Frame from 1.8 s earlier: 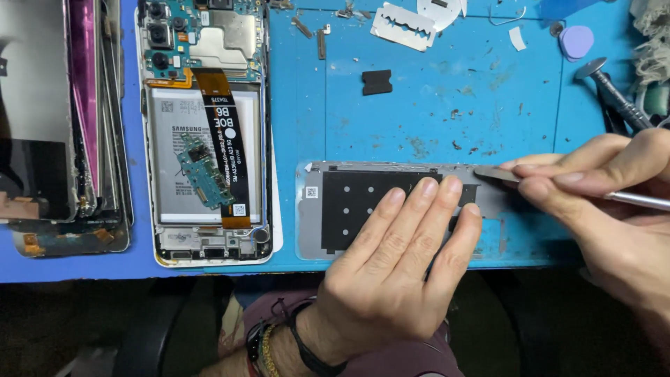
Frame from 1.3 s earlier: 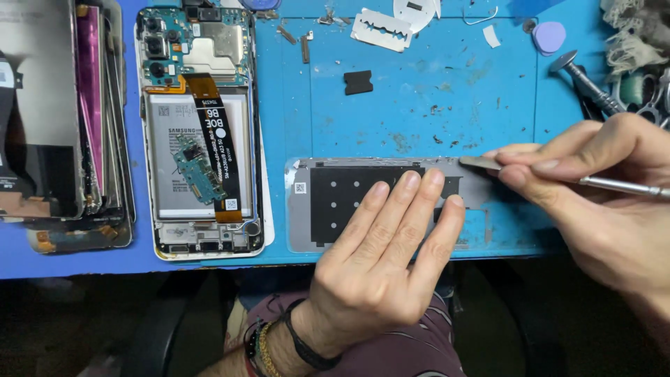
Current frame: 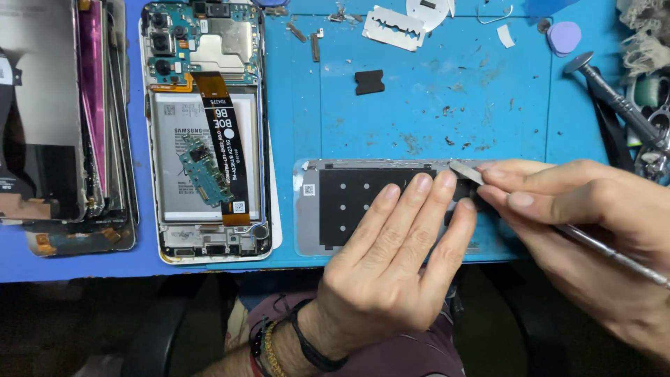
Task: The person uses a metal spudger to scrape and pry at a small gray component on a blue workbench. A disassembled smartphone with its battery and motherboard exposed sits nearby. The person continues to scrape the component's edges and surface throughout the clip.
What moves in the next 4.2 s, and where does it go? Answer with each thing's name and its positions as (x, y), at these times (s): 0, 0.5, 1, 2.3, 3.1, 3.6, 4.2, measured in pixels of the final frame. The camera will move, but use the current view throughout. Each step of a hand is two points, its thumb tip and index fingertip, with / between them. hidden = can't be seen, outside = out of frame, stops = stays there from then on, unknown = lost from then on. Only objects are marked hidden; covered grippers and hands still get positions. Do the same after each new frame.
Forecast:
metal spudger: (581, 237) (595, 243) (575, 242) (583, 239) (600, 235) (595, 237) (586, 231)
right hand: (490, 207)/(527, 221) (514, 200)/(558, 228) (494, 203)/(523, 214) (499, 205)/(539, 223) (513, 193)/(558, 212) (509, 195)/(554, 216) (500, 200)/(541, 210)

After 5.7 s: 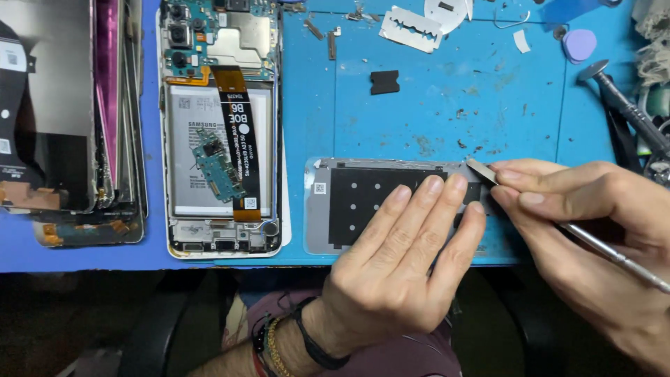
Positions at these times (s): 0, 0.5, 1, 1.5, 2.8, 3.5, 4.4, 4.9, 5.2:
metal spudger: (589, 240) (590, 238) (587, 231) (585, 228) (600, 232) outside (620, 218) stops
gray phone back cover: (414, 207) (414, 207) (413, 207) (414, 207) (416, 209) (452, 230) (430, 299) outside outside
dirty gray rag: (653, 42) (653, 42) (653, 42) (653, 42) (653, 42) (653, 42) (632, 129) outside (505, 117)
left hand: (466, 226)/(473, 204) (467, 226)/(474, 203) (466, 230)/(473, 205) (465, 232)/(474, 205) (467, 235)/(478, 208) (512, 298)/(504, 249) (466, 327)/(425, 261) outside (376, 373)/(373, 363)
right hand: (500, 201)/(542, 219) (499, 205)/(543, 220) (497, 205)/(539, 218) (496, 202)/(535, 214) (507, 206)/(550, 215) outside outside outside (532, 167)/(530, 137)

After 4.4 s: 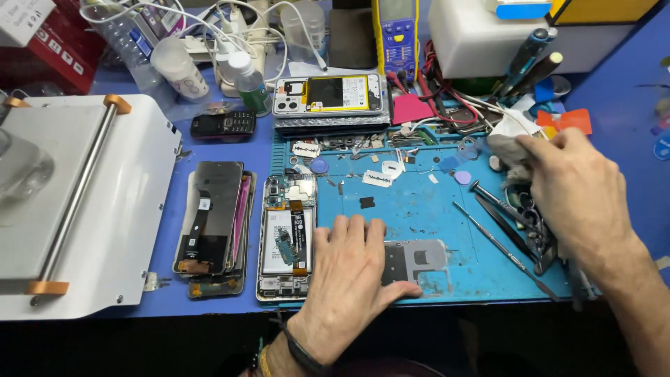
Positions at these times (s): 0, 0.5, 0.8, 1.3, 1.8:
gray phone back cover: (389, 270) (350, 327) (346, 350) (336, 341) (338, 341)
dirty gray rag: (515, 153) (592, 193) (412, 148) (447, 141) (478, 187)
left hand: (420, 290)/(379, 241) (353, 290)/(334, 297) (352, 315)/(352, 313) stops
right hand: (536, 163)/(524, 135) (632, 155)/(568, 157) (397, 157)/(379, 138) (440, 145)/(429, 124) (478, 195)/(457, 176)

